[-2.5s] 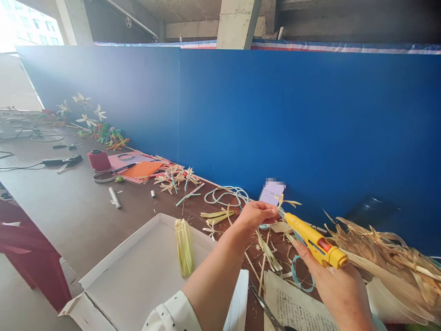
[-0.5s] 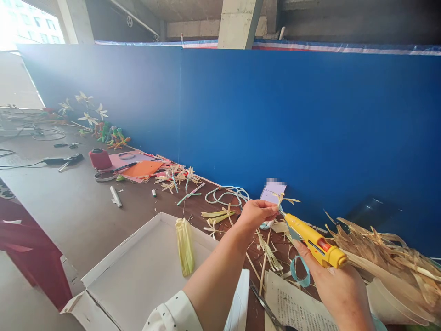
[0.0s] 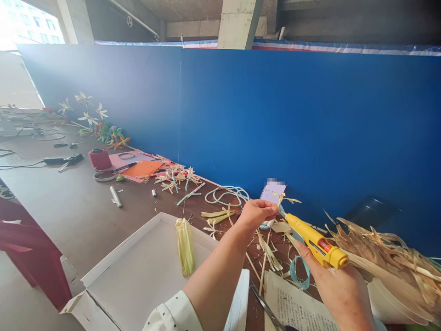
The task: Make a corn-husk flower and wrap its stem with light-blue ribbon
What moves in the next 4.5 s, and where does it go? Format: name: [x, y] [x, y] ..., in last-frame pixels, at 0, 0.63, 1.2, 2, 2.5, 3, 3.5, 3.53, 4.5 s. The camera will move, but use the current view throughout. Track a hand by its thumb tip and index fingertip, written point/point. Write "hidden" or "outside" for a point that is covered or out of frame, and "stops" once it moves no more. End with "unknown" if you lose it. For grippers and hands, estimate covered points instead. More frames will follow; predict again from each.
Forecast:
right hand: [318, 254]/[298, 242] [317, 253]/[298, 243] [309, 250]/[303, 247] [308, 252]/[303, 246] [306, 252]/[300, 247] [312, 256]/[300, 245] [308, 253]/[305, 247] [307, 252]/[305, 247] [302, 250]/[308, 251]

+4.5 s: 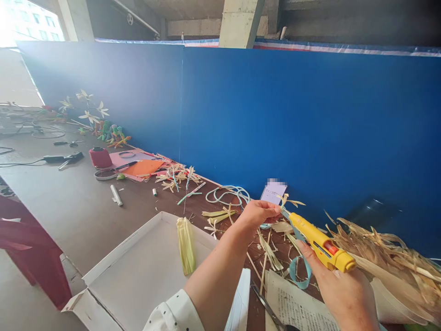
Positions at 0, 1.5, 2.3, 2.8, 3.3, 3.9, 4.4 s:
yellow hot glue gun: [322, 243] [299, 309] stops
corn-husk flower on a stem: [285, 202] [294, 210] [296, 214] [297, 216] [297, 215] [298, 213] [303, 214]
light-blue ribbon: [297, 258] [312, 260] [310, 260] [310, 261] [309, 261] [304, 255] [306, 256]
left hand: [286, 208]/[281, 212] [296, 216]/[286, 220] [291, 222]/[289, 220] [293, 223]/[292, 221] [293, 222]/[290, 221] [288, 218]/[292, 218] [296, 221]/[296, 221]

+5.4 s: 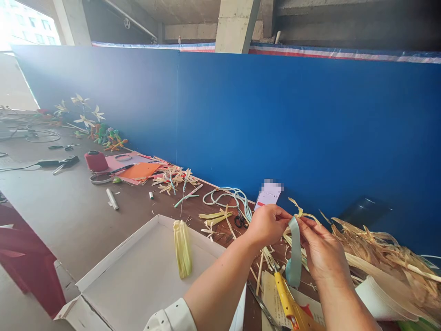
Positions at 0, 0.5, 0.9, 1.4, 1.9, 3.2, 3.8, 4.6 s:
corn-husk flower on a stem: [300, 213] [305, 215] [315, 220] [311, 225] [309, 229] [323, 221] [316, 221] [311, 217]
light-blue ribbon: [296, 253] [302, 254] [291, 252] [282, 255] [272, 254] [276, 247] [278, 249] [293, 254]
left hand: [292, 222]/[295, 220] [290, 224]/[301, 221] [299, 224]/[288, 215] [296, 228]/[292, 229] [288, 222]/[283, 228] [263, 206]/[265, 203] [309, 233]/[300, 230] [305, 227]/[303, 221]
right hand: [297, 219]/[298, 216] [303, 219]/[303, 217] [311, 226]/[313, 224] [308, 232]/[309, 229] [311, 237]/[310, 235] [319, 228]/[321, 229] [311, 227]/[313, 227] [315, 226]/[310, 220]

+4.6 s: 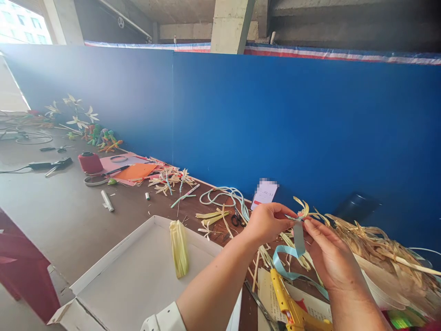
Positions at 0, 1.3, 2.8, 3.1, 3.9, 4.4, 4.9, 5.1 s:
light-blue ribbon: [287, 250] [294, 256] [289, 254] [289, 252] [293, 263] stops
left hand: [298, 223]/[296, 217] [296, 220]/[303, 218] [289, 220]/[293, 222] stops
right hand: [307, 222]/[303, 217] [304, 221]/[304, 219] [296, 224]/[296, 220] [298, 222]/[295, 217] [298, 222]/[298, 222] stops

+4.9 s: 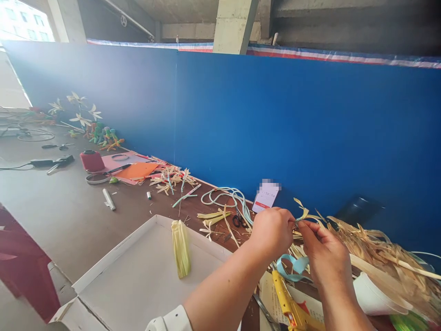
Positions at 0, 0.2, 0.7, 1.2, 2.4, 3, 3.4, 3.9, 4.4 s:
corn-husk flower on a stem: [305, 213] [305, 213] [307, 214] [307, 214] [305, 210] [294, 206] [297, 208] stops
light-blue ribbon: [294, 264] [296, 263] [297, 264] [299, 257] [295, 255] [282, 247] [286, 251] stops
left hand: [293, 222]/[294, 224] [294, 222]/[293, 223] [296, 221]/[293, 224] [295, 222]/[291, 224] [292, 219]/[294, 220] [292, 215]/[285, 219] [294, 215]/[285, 218] [287, 216]/[284, 216] [283, 215]/[283, 215]
right hand: [300, 221]/[298, 222] [299, 221]/[299, 225] [302, 222]/[301, 223] [301, 221]/[299, 225] [301, 217]/[299, 217] [289, 214]/[287, 213] [289, 215]/[285, 213] [290, 217]/[287, 214] [289, 214]/[288, 215]

